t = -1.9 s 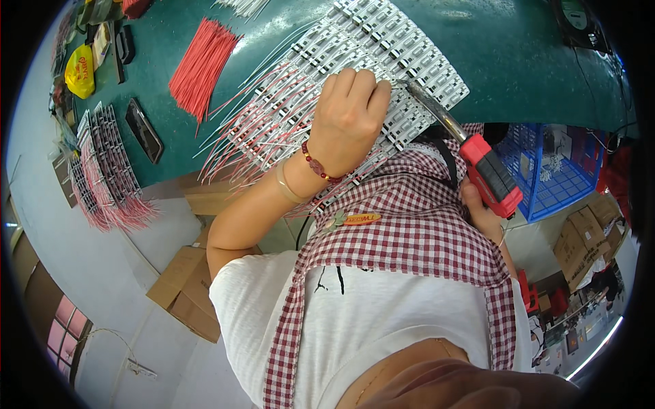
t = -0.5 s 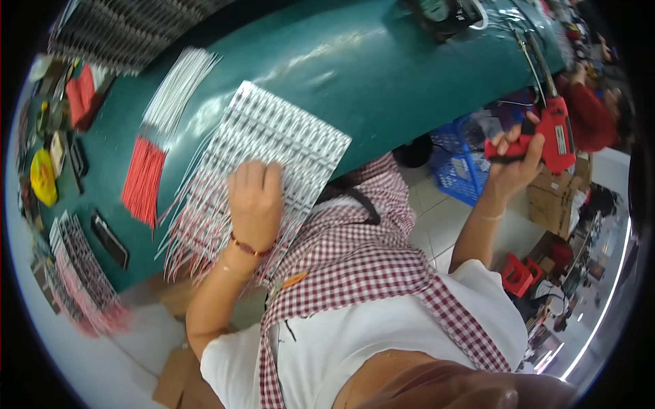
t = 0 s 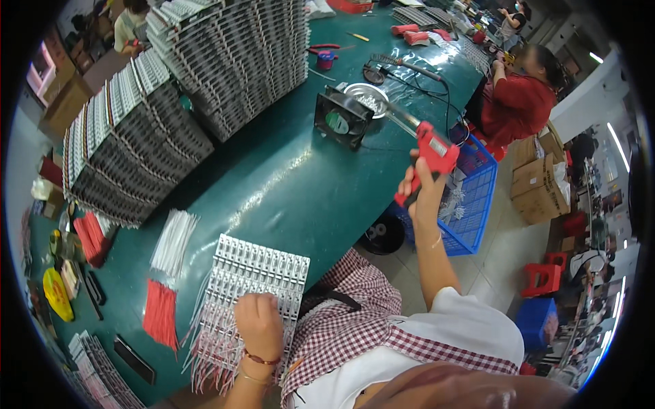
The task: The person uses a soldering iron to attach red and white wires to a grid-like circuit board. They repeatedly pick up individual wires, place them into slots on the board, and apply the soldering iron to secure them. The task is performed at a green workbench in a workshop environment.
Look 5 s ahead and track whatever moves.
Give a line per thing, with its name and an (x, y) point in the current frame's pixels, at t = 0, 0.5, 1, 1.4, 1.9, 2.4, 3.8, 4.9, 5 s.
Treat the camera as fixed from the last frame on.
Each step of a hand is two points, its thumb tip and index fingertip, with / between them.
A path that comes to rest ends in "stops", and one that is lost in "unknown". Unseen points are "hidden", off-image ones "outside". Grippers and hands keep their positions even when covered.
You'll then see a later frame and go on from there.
red soldering gun: (436, 149) (320, 257) (318, 275) (312, 281) (313, 273) (317, 262) (353, 240) (381, 277) (384, 277)
small bunch of white wires: hidden hidden (303, 300) (300, 302) (300, 301) (301, 299) hidden (275, 284) (277, 284)
left hand: (273, 299)/(270, 299) (303, 303)/(300, 303) (303, 304)/(299, 304) (299, 306)/(296, 304) (297, 304)/(294, 301) (299, 303)/(295, 301) (262, 297)/(262, 302) (273, 299)/(275, 291) (273, 299)/(275, 291)
right hand: (421, 158)/(413, 153) (312, 294)/(311, 287) (306, 303)/(303, 286) (306, 306)/(301, 277) (304, 299)/(302, 285) (308, 299)/(303, 289) (347, 264)/(331, 249) (370, 301)/(371, 299) (372, 304)/(373, 299)

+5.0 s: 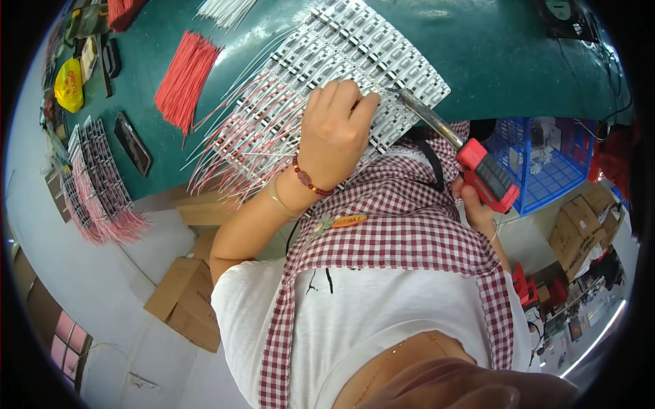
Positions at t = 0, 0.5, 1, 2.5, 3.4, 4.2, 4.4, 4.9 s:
red soldering gun: (485, 173) (489, 180) (485, 185) (496, 194) (546, 206) (575, 211) (573, 212) (580, 212)
small bunch of white wires: (381, 92) (379, 95) (389, 101) (397, 105) hidden hidden hidden hidden
left hand: (363, 107)/(374, 100) (362, 106)/(373, 98) (370, 113)/(382, 104) (379, 110)/(379, 108) (368, 73)/(364, 67) (435, 72)/(435, 81) (456, 67)/(451, 75) (444, 66)/(443, 50)
right hand: (455, 188)/(456, 183) (455, 191)/(457, 181) (454, 194)/(456, 184) (468, 203)/(464, 185) (533, 214)/(528, 180) (566, 211)/(562, 174) (564, 213)/(562, 176) (567, 208)/(566, 180)

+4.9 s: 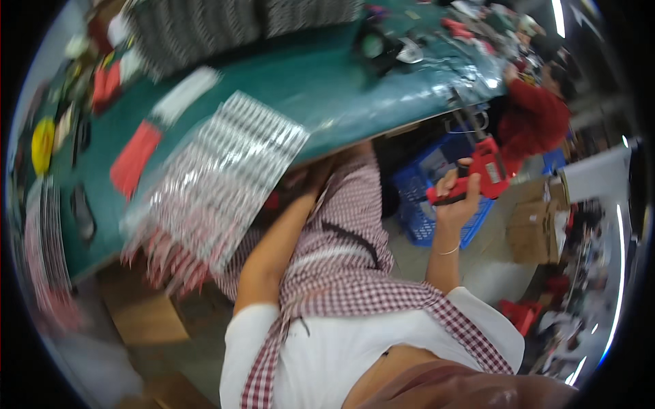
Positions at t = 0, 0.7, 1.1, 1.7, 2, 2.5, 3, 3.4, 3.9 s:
red soldering gun: (489, 167) (476, 162) (465, 150) (451, 128) (429, 114) (421, 107) (404, 137) (401, 200) (402, 220)
single white wire: hidden hidden hidden hidden hidden (223, 85) (274, 143) (297, 170) (299, 176)
left hand: (340, 163)/(337, 152) (317, 174)/(309, 163) (304, 169)/(296, 158) (223, 178)/(228, 181) (220, 93)/(216, 91) (223, 86)/(221, 85) (265, 144)/(264, 139) (286, 178)/(284, 173) (284, 176)/(282, 171)
right hand: (478, 176)/(462, 161) (466, 165)/(453, 155) (455, 155)/(440, 146) (445, 136)/(428, 126) (425, 127)/(406, 119) (415, 121)/(396, 114) (399, 151)/(379, 150) (387, 220)/(376, 217) (381, 240)/(379, 237)

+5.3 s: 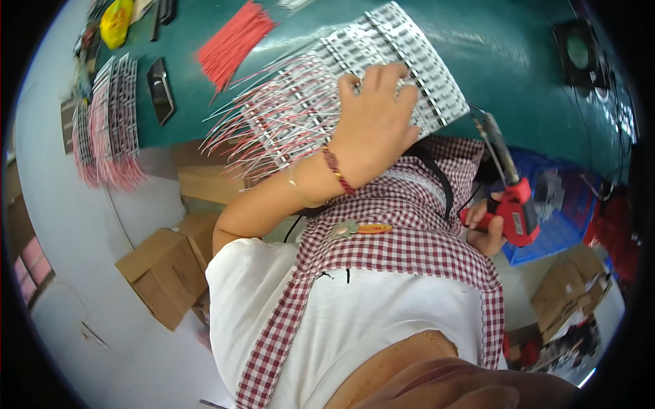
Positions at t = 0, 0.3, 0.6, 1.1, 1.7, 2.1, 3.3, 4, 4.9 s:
red soldering gun: (518, 212) (547, 190) (549, 185) (545, 155) (546, 155) (530, 165) (552, 157) (568, 157) (557, 141)
small bunch of red wires: hidden hidden (252, 24) (235, 19) (222, 32) (330, 114) (329, 35) outside outside
left hand: (401, 114)/(401, 94) (238, 25)/(228, 8) (250, 28)/(247, 23) (232, 21)/(232, 21) (220, 27)/(226, 10) (302, 120)/(316, 115) (329, 45)/(320, 42) outside outside
right hand: (500, 222)/(494, 194) (536, 200)/(521, 172) (539, 194)/(522, 167) (537, 167)/(515, 143) (540, 168)/(518, 144) (528, 177)/(498, 152) (550, 169)/(518, 144) (564, 168)/(534, 140) (555, 157)/(520, 128)

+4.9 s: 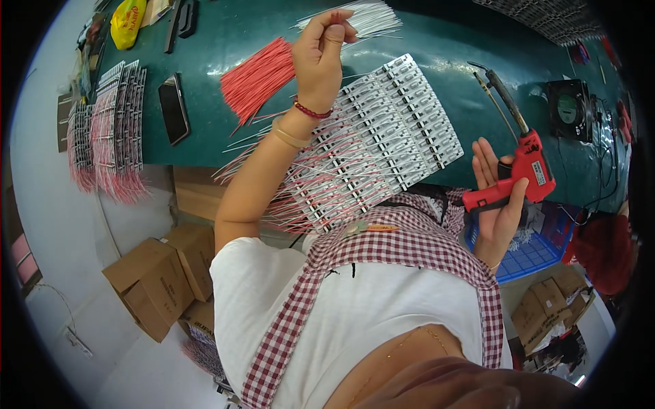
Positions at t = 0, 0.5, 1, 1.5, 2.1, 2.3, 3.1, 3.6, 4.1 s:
red soldering gun: (532, 167) (522, 163) (464, 141) (457, 144) (458, 149) (458, 144) (479, 143) (470, 148) (508, 151)
small bunch of red wires: (337, 18) (432, 120) (428, 147) (424, 152) (431, 154) (429, 152) (438, 157) (432, 159) (373, 75)
left hand: (339, 24)/(348, 16) (424, 116)/(425, 113) (425, 152)/(426, 149) (421, 151)/(421, 149) (428, 159)/(427, 154) (424, 157)/(424, 153) (428, 155)/(430, 152) (423, 158)/(429, 156) (361, 85)/(368, 76)
right hand: (530, 179)/(502, 157) (480, 170)/(487, 149) (443, 158)/(463, 139) (441, 162)/(458, 139) (440, 161)/(453, 139) (439, 161)/(451, 142) (447, 166)/(448, 153) (440, 166)/(444, 155) (483, 163)/(478, 150)

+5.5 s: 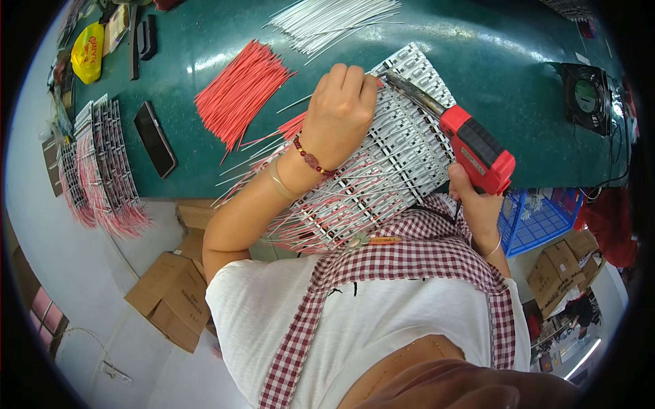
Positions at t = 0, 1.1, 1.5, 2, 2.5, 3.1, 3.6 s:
red soldering gun: (477, 149) (481, 161) (488, 165) (485, 171) (489, 175) (488, 182) (485, 189)
small bunch of red wires: (378, 83) (384, 92) (385, 92) (391, 100) (391, 101) (397, 110) (395, 109)
left hand: (362, 95)/(371, 79) (368, 104)/(378, 87) (369, 104)/(378, 86) (375, 113)/(387, 95) (377, 111)/(386, 94) (378, 122)/(393, 104) (379, 120)/(390, 106)
right hand: (446, 169)/(455, 157) (453, 177)/(457, 172) (461, 178)/(461, 171) (457, 185)/(458, 173) (456, 191)/(460, 180) (459, 196)/(462, 182) (452, 202)/(458, 183)

